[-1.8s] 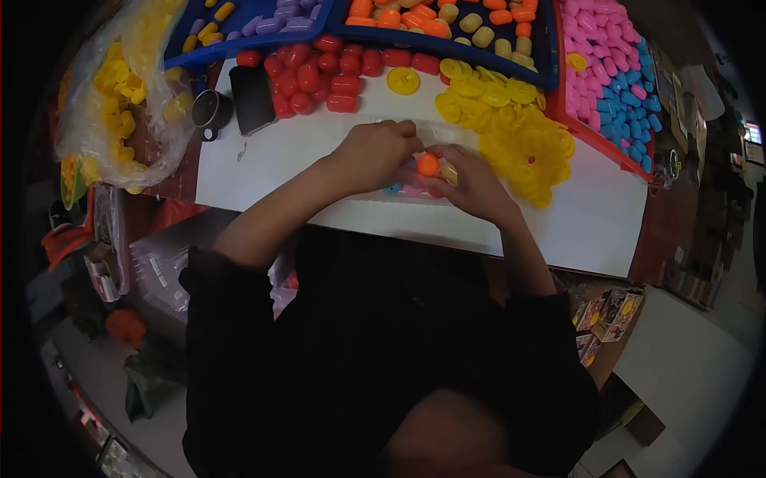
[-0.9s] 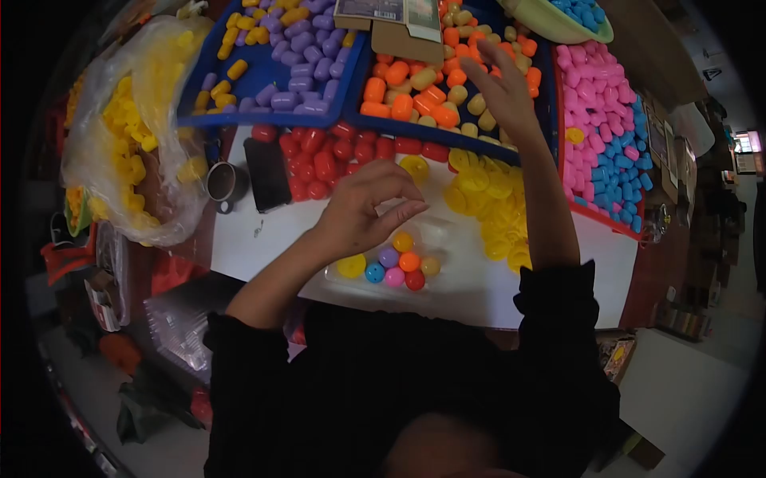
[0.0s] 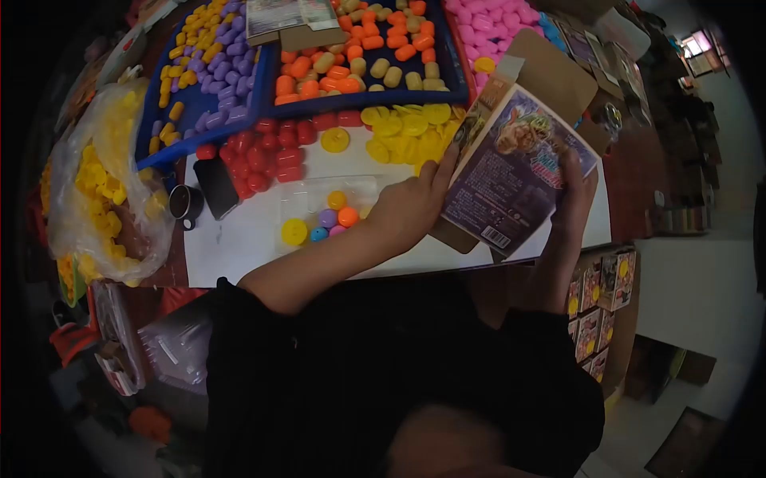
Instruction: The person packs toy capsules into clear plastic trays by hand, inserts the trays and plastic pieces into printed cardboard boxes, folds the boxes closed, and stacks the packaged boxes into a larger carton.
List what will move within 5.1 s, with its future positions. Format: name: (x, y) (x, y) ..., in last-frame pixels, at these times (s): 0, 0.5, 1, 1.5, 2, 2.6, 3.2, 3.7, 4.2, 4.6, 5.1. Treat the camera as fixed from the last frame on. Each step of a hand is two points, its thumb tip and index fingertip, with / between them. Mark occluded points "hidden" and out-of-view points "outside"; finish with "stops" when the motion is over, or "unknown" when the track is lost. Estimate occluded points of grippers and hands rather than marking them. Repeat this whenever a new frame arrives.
clear plastic tray: (326, 215) (326, 215) (326, 215) (326, 215) (326, 215) (343, 216) (335, 242) (292, 237) hidden hidden hidden
orange toy capsule: (347, 216) (347, 216) (347, 216) (347, 216) (347, 216) (347, 216) (356, 233) (374, 234) (393, 235) hidden hidden
tan toy capsule: (367, 214) (367, 214) (367, 214) (367, 214) (367, 214) (367, 214) hidden hidden (405, 224) hidden hidden
yellow toy capsule: (336, 200) (336, 200) (336, 200) (336, 200) (336, 200) (336, 200) (348, 218) hidden hidden hidden hidden
printed cardboard toy box: (517, 167) (487, 213) (458, 219) (467, 225) (488, 246) (445, 238) (398, 234) (361, 237) (364, 236) (356, 245) (347, 233)
left hand: (422, 198)/(441, 141) (451, 247)/(463, 182) (460, 265)/(454, 183) (447, 256)/(440, 205) (447, 287)/(465, 285) (318, 253)/(347, 178) (320, 263)/(353, 196) (284, 235)/(278, 206) (324, 264)/(334, 258) (295, 237)/(303, 223) (335, 276)/(337, 246)
right hand: (567, 157)/(569, 126) (491, 250)/(520, 233) (466, 266)/(479, 196) (500, 258)/(527, 196) (544, 290)/(569, 267) (414, 255)/(408, 259) (376, 261)/(370, 260) (337, 265)/(334, 264) (323, 285)/(319, 270) (368, 268)/(358, 235) (334, 143)/(334, 127)

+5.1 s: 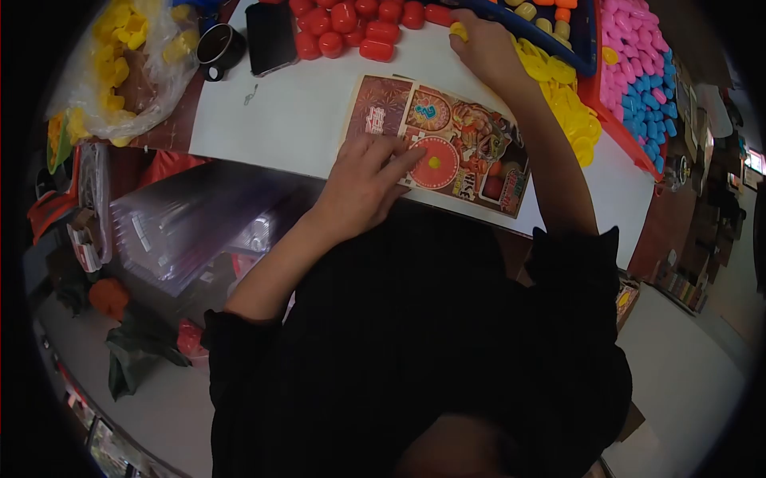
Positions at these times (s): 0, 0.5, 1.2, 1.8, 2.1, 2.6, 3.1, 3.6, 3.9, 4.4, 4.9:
printed cardboard toy box: (445, 146) (463, 137) (459, 142) (448, 142) (454, 140) (579, 224) (499, 123) (497, 183) (476, 162) (476, 153) (613, 271)
yellow plastic dial: (460, 32) (487, 146) (436, 158) (441, 158) (436, 155) hidden hidden hidden hidden hidden hidden
left hand: (399, 190)/(422, 155) (424, 170)/(447, 138) (418, 161)/(418, 133) (385, 89)/(357, 53) (376, 105)/(377, 74) (520, 167)/(539, 102) (408, 72)/(451, 66) (449, 187)/(497, 139) (431, 176)/(483, 143) (419, 177)/(426, 172) (453, 163)/(454, 130)
right hand: (450, 40)/(457, 25) (481, 168)/(496, 145) (446, 178)/(451, 155) (505, 151)/(506, 135) (430, 184)/(451, 141) (552, 241)/(598, 226) (551, 174)/(545, 139) (488, 246)/(512, 183) (467, 199)/(505, 152) (498, 208)/(519, 187) (576, 300)/(635, 283)

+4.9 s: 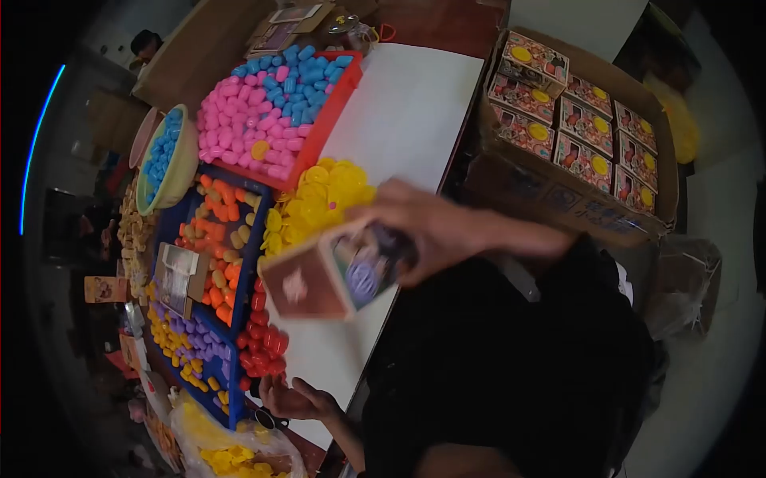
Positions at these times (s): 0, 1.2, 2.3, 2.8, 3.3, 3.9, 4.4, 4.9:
clear plastic tray: hidden hidden (327, 317) (341, 308) (332, 320) (320, 322) stops
yellow plastic cylinder piece: hidden hidden hidden hidden hidden (323, 365) (331, 361) (320, 348)
red toy capsule: hidden (280, 345) (280, 345) (280, 345) (280, 345) (280, 345) (278, 346) (246, 270)
left hand: (290, 379)/(269, 386) outside (279, 408)/(278, 404) (263, 441)/(264, 438) (235, 464)/(230, 463) (311, 363)/(306, 358) (325, 362)/(321, 358) (313, 357)/(311, 353)
right hand: (401, 272)/(359, 213) (337, 174)/(328, 171) (359, 336)/(352, 339) (370, 324)/(360, 328) (360, 336)/(349, 338) (340, 357)/(307, 353) (280, 352)/(275, 349) (230, 286)/(232, 274)

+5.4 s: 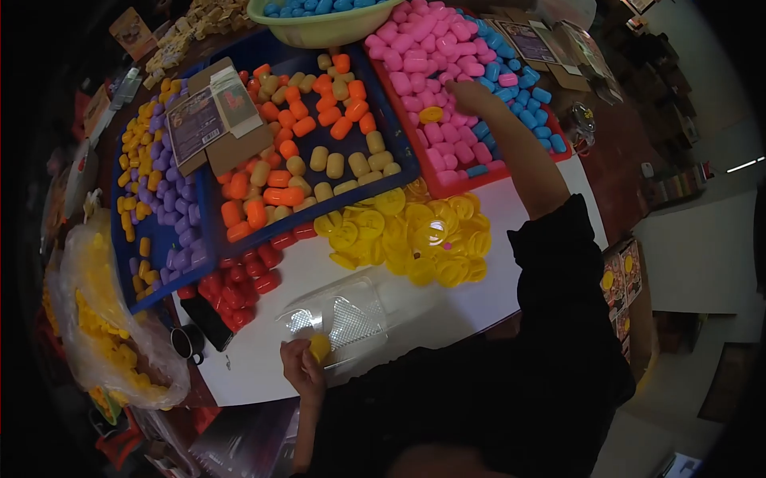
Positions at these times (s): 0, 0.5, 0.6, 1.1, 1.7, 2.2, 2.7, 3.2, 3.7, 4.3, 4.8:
yellow plastic cylinder piece: (318, 347) (317, 347) (317, 347) (312, 353) (278, 361) stops
red toy capsule: hidden hidden hidden hidden (362, 332) (334, 349) stops
pink toy capsule: hidden hidden hidden (345, 330) (317, 354) stops
blue toy capsule: hidden hidden hidden (342, 348) (301, 358) stops
purple toy capsule: hidden hidden hidden hidden hidden hidden (136, 228) hidden hidden (302, 342) (302, 342)
yellow toy capsule: hidden hidden hidden hidden hidden (140, 211) (144, 246) (209, 274) (323, 309) (306, 321) (306, 321)
orange toy capsule: hidden hidden hidden hidden hidden hidden hidden (351, 322) (319, 338) stops
tan toy capsule: hidden hidden hidden hidden hidden hidden (297, 137) (373, 321) (367, 307) (336, 328) (336, 328)
left hand: (306, 351)/(307, 346) (305, 351)/(308, 346) (305, 351)/(307, 346) (309, 349)/(307, 343) (169, 279)/(149, 269) (170, 219)/(159, 198) (131, 233)/(135, 225) (339, 329)/(333, 315) (330, 324)/(319, 304) (273, 321)/(266, 316) (231, 301)/(213, 278)
right hand: (455, 103)/(452, 90) (488, 80)/(485, 75) (487, 82)/(481, 74) (362, 339)/(336, 340) (368, 361)/(330, 328) (326, 167)/(315, 144) (286, 152)/(289, 129) (363, 333)/(351, 306) (369, 327)/(367, 296) (316, 278)/(307, 230) (236, 117)/(253, 83)

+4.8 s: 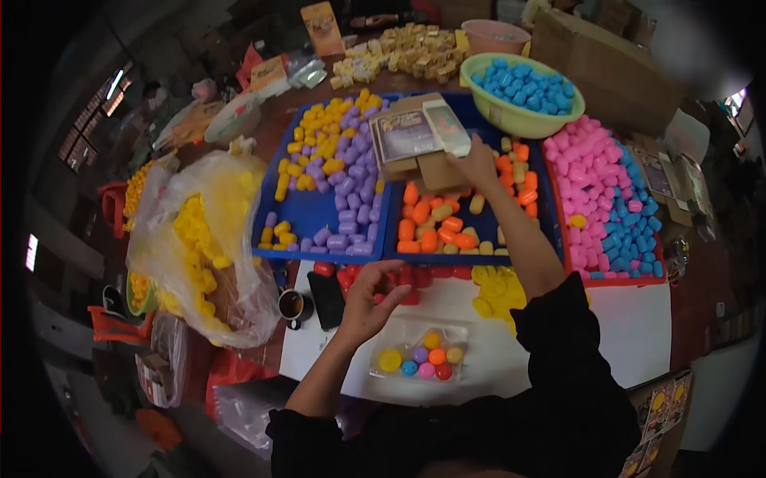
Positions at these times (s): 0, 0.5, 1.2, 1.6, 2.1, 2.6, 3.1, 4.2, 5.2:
clear plastic tray: (419, 353) (419, 353) (419, 353) (419, 353) (419, 353) (419, 353) (419, 353) (432, 360) (396, 368)
purple toy capsule: (420, 355) (420, 355) (420, 355) (420, 355) (420, 355) (420, 355) (420, 355) (420, 355) (411, 368)
yellow toy capsule: (432, 339) (432, 339) (432, 339) (432, 339) (432, 339) (432, 339) (432, 339) (432, 339) (423, 357)
printed cardboard toy box: (419, 137) (601, 314) (556, 410) (553, 422) (552, 420) (563, 415) (588, 422) (502, 401) (446, 392)
left hand: (405, 290)/(397, 266) (521, 332)/(536, 287) (519, 408)/(539, 377) (517, 427)/(534, 397) (524, 422)/(530, 410) (516, 418)/(523, 392) (501, 404)/(522, 388) (406, 386)/(438, 326) (387, 362)/(386, 333)
right hand: (446, 159)/(465, 139) (599, 355)/(610, 314) (543, 408)/(576, 395) (538, 437)/(560, 410) (527, 445)/(551, 393) (544, 426)/(574, 382) (599, 428)/(619, 396) (480, 401)/(475, 396) (428, 396)/(426, 385)

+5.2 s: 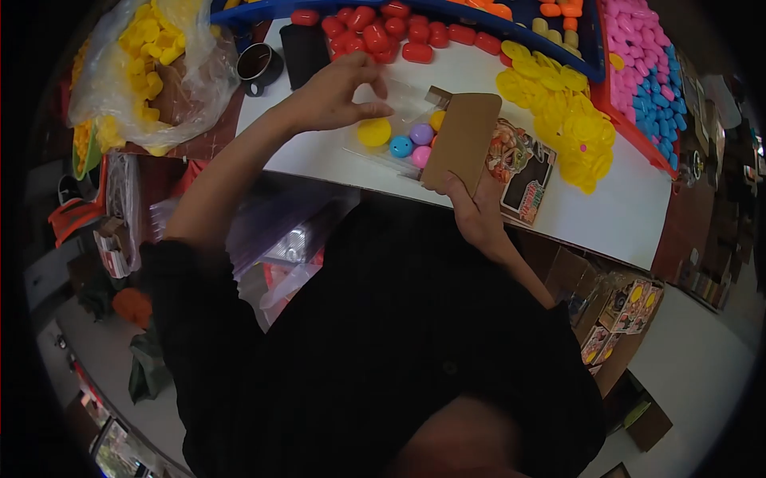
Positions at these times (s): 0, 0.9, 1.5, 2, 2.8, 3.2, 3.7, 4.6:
orange toy capsule: hidden (518, 175) (521, 176) (534, 154) hidden hidden hidden hidden
tan toy capsule: hidden (533, 176) (536, 176) (547, 153) hidden hidden hidden hidden
printed cardboard toy box: (493, 158) (472, 162) (483, 164) (499, 145) (485, 137) (487, 136) (486, 146) (479, 142)
yellow plastic dial: hidden hidden hidden (578, 172) (523, 132) (510, 140) (478, 158) (476, 153)
left hand: (390, 118)/(391, 78) (429, 117)/(445, 133) (432, 200)/(463, 164) (454, 184)/(475, 143) (468, 177)/(478, 143) (468, 175)/(489, 115) (468, 158)/(473, 122) (422, 104)/(406, 75)
right hand: (446, 173)/(443, 157) (448, 197)/(458, 154) (549, 160)/(556, 138) (578, 174)/(584, 165) (522, 146)/(529, 130) (507, 158)/(523, 138) (482, 177)/(491, 156) (478, 170)/(498, 141)

